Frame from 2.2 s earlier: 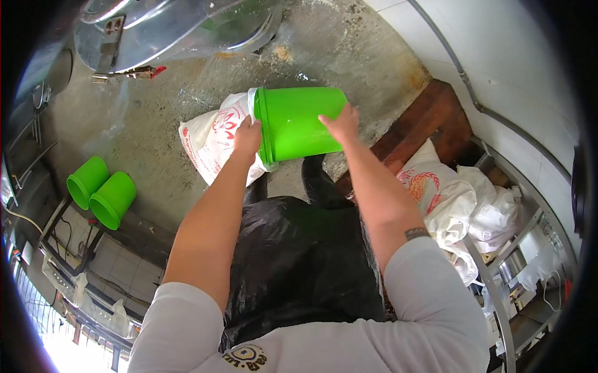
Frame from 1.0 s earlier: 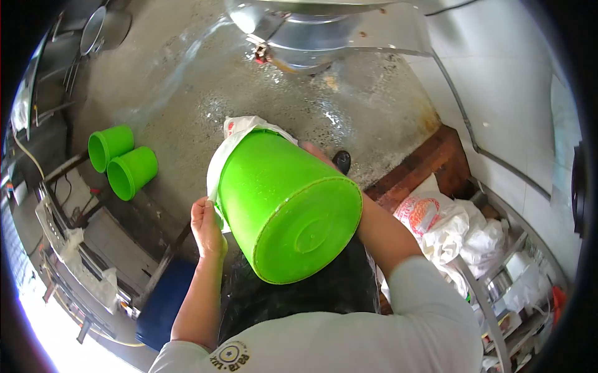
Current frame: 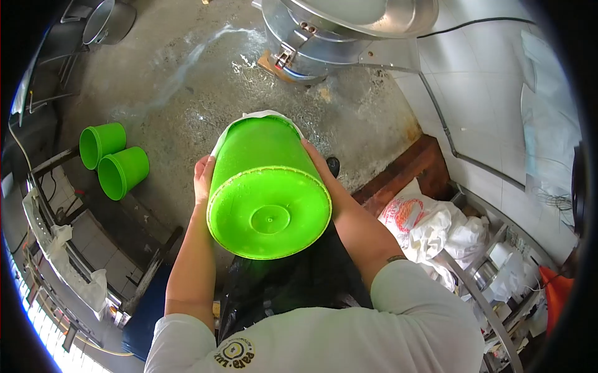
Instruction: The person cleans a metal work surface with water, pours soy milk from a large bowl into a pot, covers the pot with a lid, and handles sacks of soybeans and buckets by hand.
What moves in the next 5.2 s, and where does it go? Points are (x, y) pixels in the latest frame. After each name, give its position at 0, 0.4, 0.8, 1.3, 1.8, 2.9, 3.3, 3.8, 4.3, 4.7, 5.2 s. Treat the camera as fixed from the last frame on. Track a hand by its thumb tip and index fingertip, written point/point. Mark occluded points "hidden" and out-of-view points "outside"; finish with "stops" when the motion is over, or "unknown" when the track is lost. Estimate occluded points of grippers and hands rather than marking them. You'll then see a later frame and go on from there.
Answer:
green plastic bucket: (267, 186) (311, 200) (356, 192) (369, 198) (370, 193) (371, 71) stops
white sack with red print: (245, 118) (263, 139) (280, 154) (287, 157) (283, 155) (240, 172) (253, 178) (318, 216) (379, 260) (378, 267) (378, 267)
left hand: (210, 159)/(215, 161) (260, 169)/(261, 172) (322, 178)/(321, 185) (346, 199)/(340, 204) (287, 166)/(284, 171) (192, 224)/(195, 226) (205, 242)/(202, 242) (362, 308)/(355, 304) (428, 330)/(425, 324) (397, 311)/(397, 299) (395, 302)/(396, 291)
right hand: (304, 141)/(292, 143) (333, 152)/(331, 139) (323, 190)/(345, 163) (349, 204)/(372, 192) (394, 222)/(403, 216) (294, 198)/(297, 195) (319, 269)/(314, 264) (319, 303)/(315, 301) (405, 341)/(404, 332) (356, 337)/(354, 333) (258, 355)/(251, 351)

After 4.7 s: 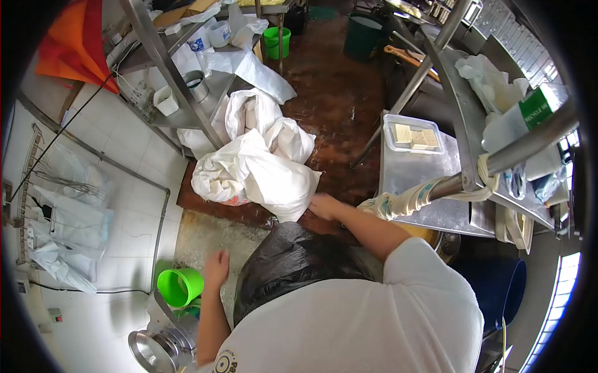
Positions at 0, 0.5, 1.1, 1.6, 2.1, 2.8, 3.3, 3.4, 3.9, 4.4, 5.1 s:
left hand: (226, 254)/(223, 256) (225, 259)/(221, 260) (409, 299)/(403, 294) (446, 303)/(441, 299) (471, 271)/(468, 265) (517, 287)/(517, 284) (517, 291)/(516, 287) (517, 291)/(516, 288) (516, 292)/(513, 285) (513, 291)/(510, 284) outside
right hand: (309, 205)/(311, 203) (383, 285)/(383, 291) (378, 360)/(376, 365) (437, 334)/(434, 334) (447, 338)/(445, 340) (507, 316)/(507, 316) (510, 309)/(509, 311) (510, 309)/(510, 311) (512, 311)/(512, 313) (436, 366)/(430, 367) (307, 361)/(303, 354)

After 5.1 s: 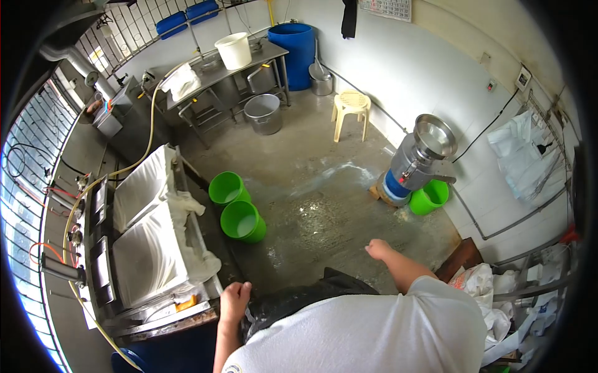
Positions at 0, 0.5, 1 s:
left hand: (248, 285)/(243, 292) (274, 199)/(269, 204) (287, 113)/(282, 119)
right hand: (365, 249)/(372, 252) (352, 201)/(355, 205) (360, 147)/(365, 152)

